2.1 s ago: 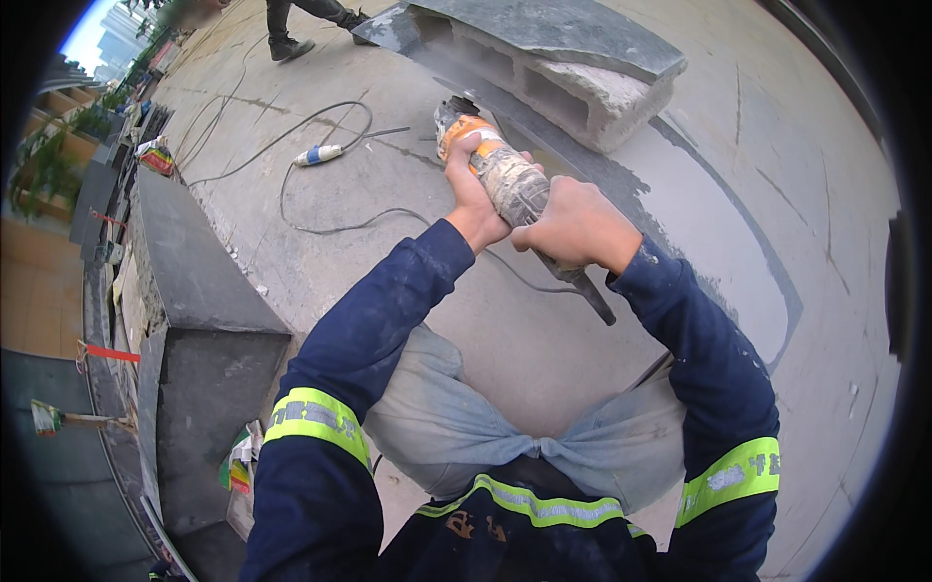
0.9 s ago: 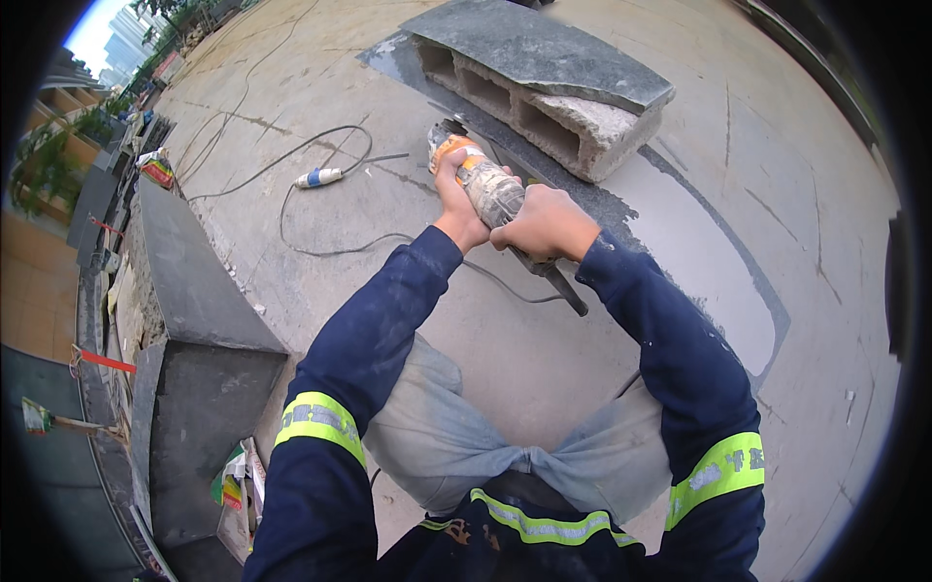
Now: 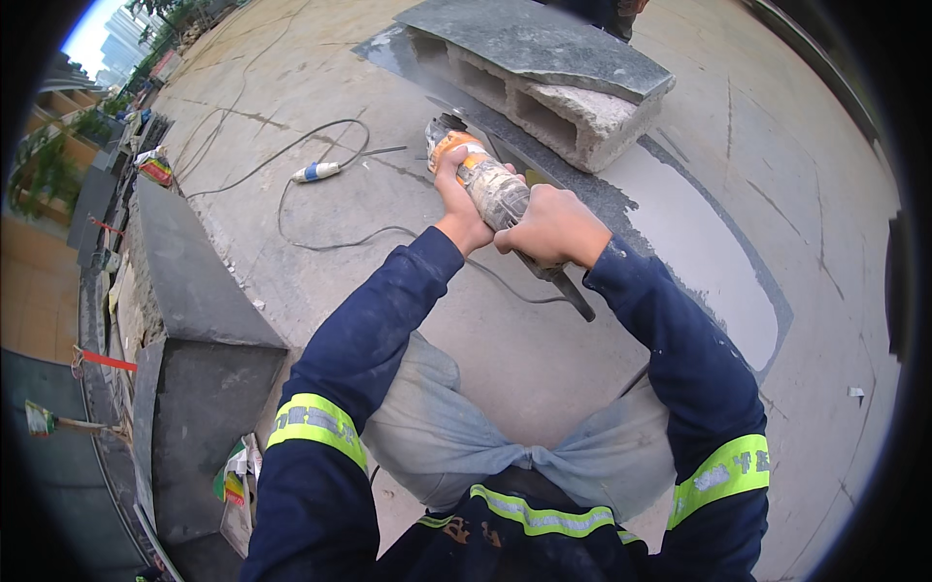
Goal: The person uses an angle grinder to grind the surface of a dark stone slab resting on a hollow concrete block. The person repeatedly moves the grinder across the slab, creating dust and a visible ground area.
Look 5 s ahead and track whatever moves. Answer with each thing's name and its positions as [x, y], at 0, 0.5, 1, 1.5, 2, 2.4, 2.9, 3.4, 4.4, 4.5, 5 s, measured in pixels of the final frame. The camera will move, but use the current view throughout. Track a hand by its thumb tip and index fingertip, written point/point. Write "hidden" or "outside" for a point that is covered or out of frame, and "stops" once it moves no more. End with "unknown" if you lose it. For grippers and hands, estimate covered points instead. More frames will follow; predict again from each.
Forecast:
orange and grey angle grinder: [488, 185] [488, 182] [502, 199] [511, 208] [517, 214] [508, 204] [496, 189] [491, 184] [519, 213] stops
left hand: [461, 145]/[498, 159] [459, 143]/[499, 160] [472, 156]/[514, 172] [482, 163]/[521, 181] [485, 165]/[522, 181] [477, 158]/[517, 176] [466, 148]/[502, 163] [463, 144]/[501, 160] [487, 169]/[522, 183] [488, 170]/[521, 183] [492, 171]/[531, 189]
right hand: [501, 245]/[539, 229] [500, 243]/[533, 227] [518, 271]/[552, 247] [525, 276]/[559, 254] [532, 287]/[565, 266] [525, 273]/[560, 252] [513, 250]/[540, 232] [503, 245]/[539, 226] [537, 282]/[567, 261] [538, 283]/[567, 262] [542, 288]/[576, 269]

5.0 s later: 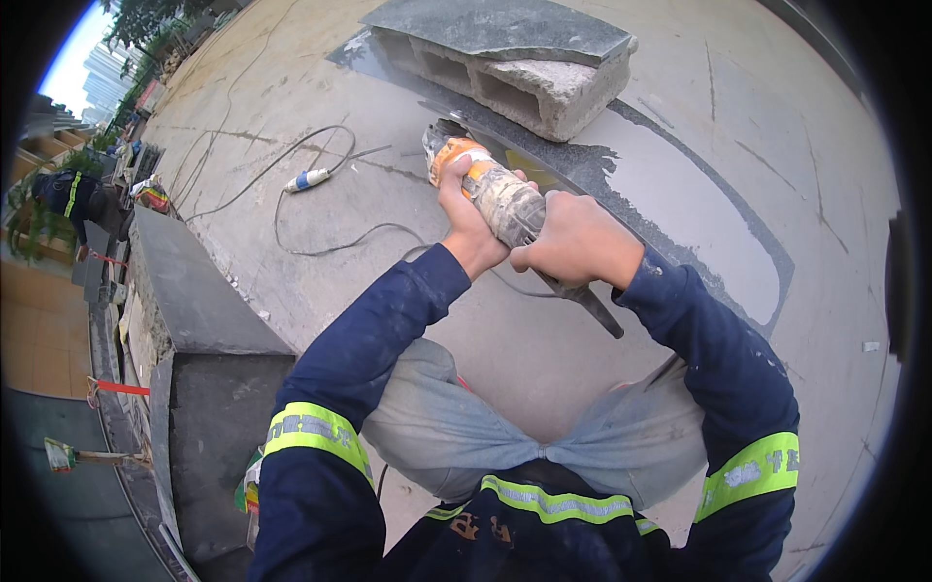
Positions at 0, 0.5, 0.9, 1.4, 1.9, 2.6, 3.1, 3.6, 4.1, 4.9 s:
orange and grey angle grinder: [498, 195] [488, 187] [482, 181] [472, 171] [445, 169] [360, 153] [360, 153] [359, 153] [355, 150] [349, 159]
hollow concrete block: [501, 81] [501, 81] [501, 81] [501, 81] [501, 81] [483, 72] [489, 71] [481, 67] [487, 58] [498, 74]
broken dark stone slab piece: [502, 26] [502, 26] [502, 26] [502, 26] [502, 26] [484, 18] [488, 21] [480, 22] [498, 18] [498, 21]
left hand: [462, 154]/[505, 168] [453, 147]/[494, 160] [449, 142]/[488, 155] [442, 135]/[481, 146] [407, 140]/[448, 143] [310, 138]/[345, 129] [299, 139]/[334, 127] [297, 140]/[330, 125] [294, 144]/[330, 127] [284, 146]/[328, 128]
right hand: [521, 261]/[557, 241] [513, 253]/[545, 233] [504, 243]/[537, 224] [489, 227]/[519, 209] [476, 222]/[501, 190] [562, 91]/[539, 27] [586, 97]/[551, 37] [542, 81]/[516, 20] [480, 32]/[472, 10] [391, 127]/[426, 118]

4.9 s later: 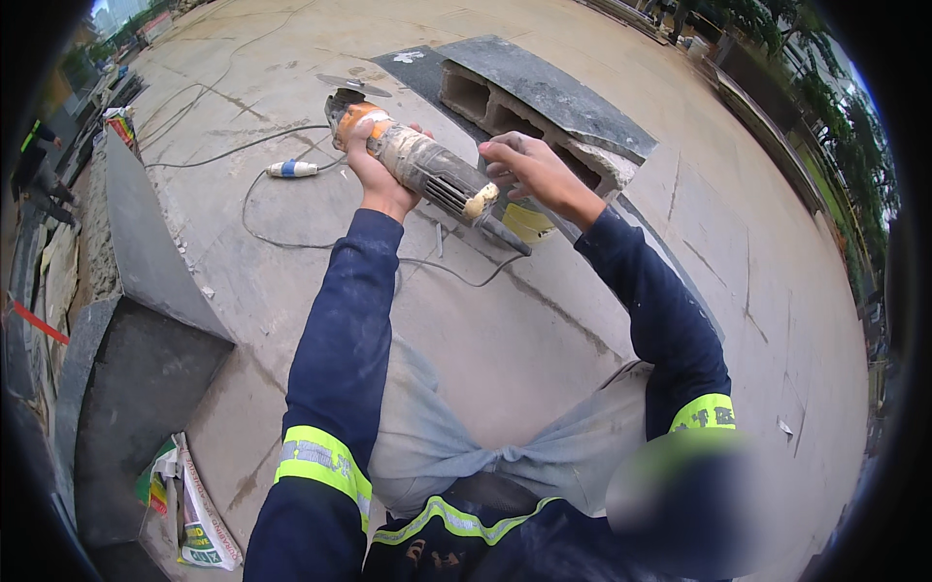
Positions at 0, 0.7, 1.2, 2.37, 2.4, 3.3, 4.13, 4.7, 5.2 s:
orange and grey angle grinder: [415, 160] [518, 221] [510, 229] [518, 232] [517, 232] [519, 229] [512, 219] [522, 233] [529, 238]
left hand: [365, 121]/[403, 125] [499, 172]/[512, 183] [487, 181]/[505, 198] [498, 193]/[520, 211] [498, 192]/[520, 211] [498, 190]/[521, 208] [492, 180]/[514, 199] [503, 193]/[522, 210] [508, 197]/[528, 216]
right hand: [484, 150]/[491, 154] [545, 284]/[559, 252] [529, 294]/[545, 263] [540, 294]/[553, 265] [540, 293]/[553, 264] [544, 287]/[558, 261] [532, 277]/[550, 252] [544, 292]/[559, 266] [551, 301]/[565, 273]

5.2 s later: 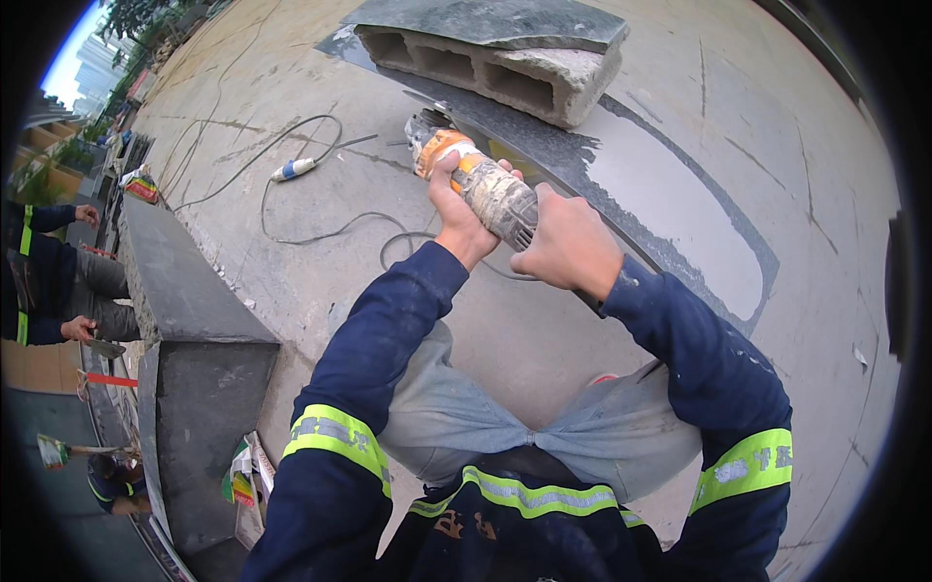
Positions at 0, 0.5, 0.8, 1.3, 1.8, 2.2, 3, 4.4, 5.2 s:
orange and grey angle grinder: [488, 188] [483, 183] [474, 178] [464, 168] [471, 173] [484, 186] [496, 198] [473, 176] [479, 180]
left hand: [448, 149]/[491, 160] [447, 147]/[487, 159] [439, 143]/[479, 153] [430, 134]/[466, 143] [437, 140]/[473, 148] [445, 148]/[486, 159] [458, 159]/[499, 170] [435, 142]/[475, 150] [443, 145]/[483, 154]
right hand: [528, 257]/[546, 217] [525, 251]/[542, 215] [517, 241]/[534, 208] [495, 230]/[520, 197] [509, 238]/[529, 203] [523, 251]/[542, 215] [541, 268]/[558, 231] [507, 238]/[532, 204] [512, 246]/[539, 211]

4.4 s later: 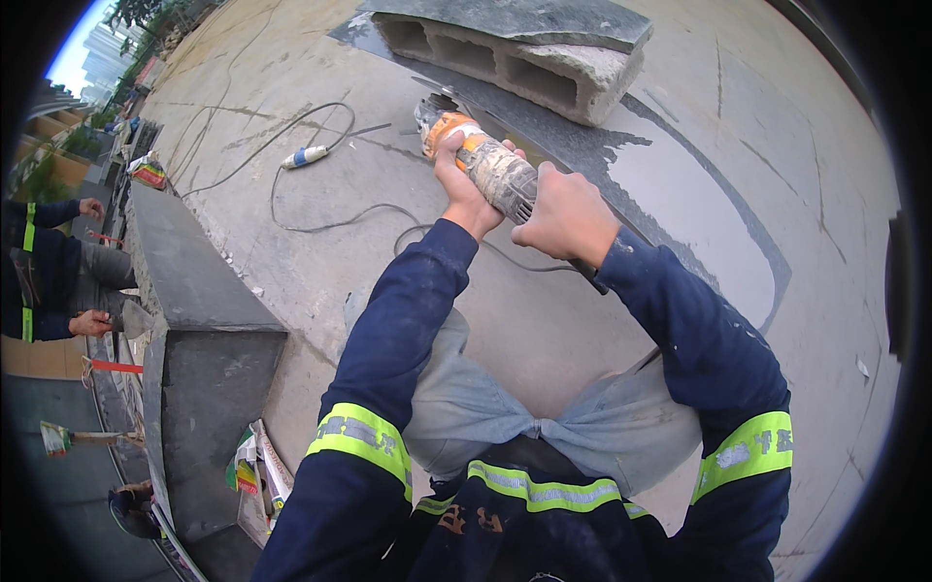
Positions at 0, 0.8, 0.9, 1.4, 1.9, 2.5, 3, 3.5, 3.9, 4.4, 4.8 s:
orange and grey angle grinder: [491, 166] [497, 170] [500, 172] [510, 183] [515, 190] [506, 180] [496, 171] [487, 162] [493, 167] [511, 184] [517, 191]
left hand: [453, 130]/[493, 139] [461, 133]/[502, 144] [463, 135]/[501, 145] [473, 142]/[513, 156] [476, 148]/[522, 163] [467, 141]/[510, 154] [459, 133]/[499, 144] [454, 125]/[491, 137] [459, 132]/[500, 144] [472, 144]/[513, 155] [478, 150]/[520, 162]
right hand: [525, 231]/[551, 197] [530, 239]/[558, 203] [533, 243]/[561, 207] [553, 254]/[572, 219] [558, 263]/[577, 228] [547, 249]/[565, 216] [529, 236]/[555, 205] [517, 225]/[545, 194] [532, 234]/[553, 203] [545, 256]/[571, 220] [560, 265]/[579, 232]

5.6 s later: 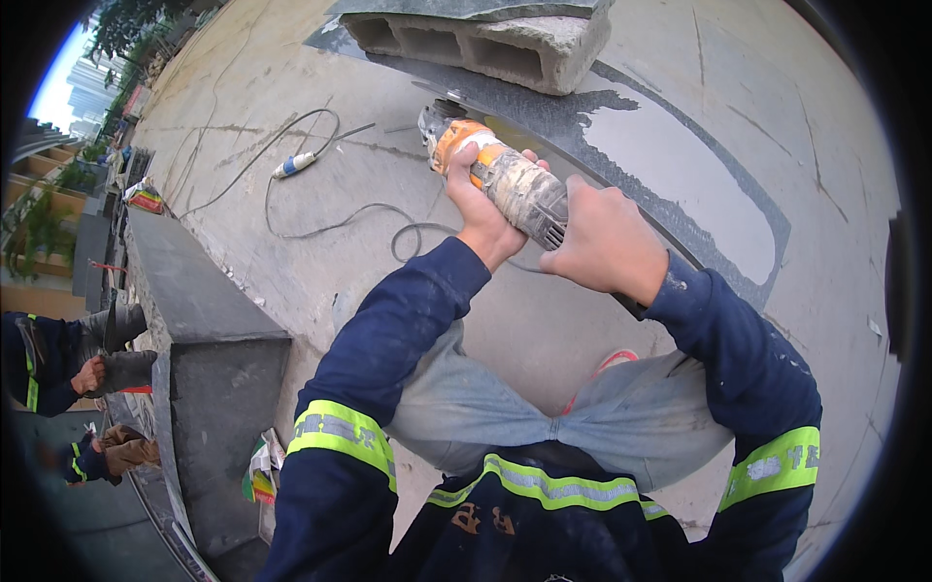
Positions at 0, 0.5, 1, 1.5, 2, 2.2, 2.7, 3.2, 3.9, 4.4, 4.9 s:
orange and grey angle grinder: [511, 182] [501, 176] [489, 164] [476, 154] [479, 155] [488, 162] [501, 174] [510, 180] [507, 179] [498, 171] [485, 162]
left hand: [467, 143]/[517, 154] [457, 137]/[503, 146] [444, 129]/[488, 136] [434, 122]/[478, 130] [440, 123]/[481, 132] [445, 129]/[488, 135] [460, 138]/[507, 149] [463, 144]/[511, 151] [467, 141]/[510, 152] [457, 135]/[499, 144] [443, 128]/[487, 136]
right hand: [562, 253]/[580, 215] [551, 244]/[568, 208] [536, 226]/[553, 193] [516, 217]/[542, 182] [523, 217]/[543, 183] [533, 228]/[554, 194] [552, 246]/[571, 209] [558, 253]/[577, 214] [557, 249]/[576, 215] [548, 238]/[566, 206] [525, 226]/[553, 191]

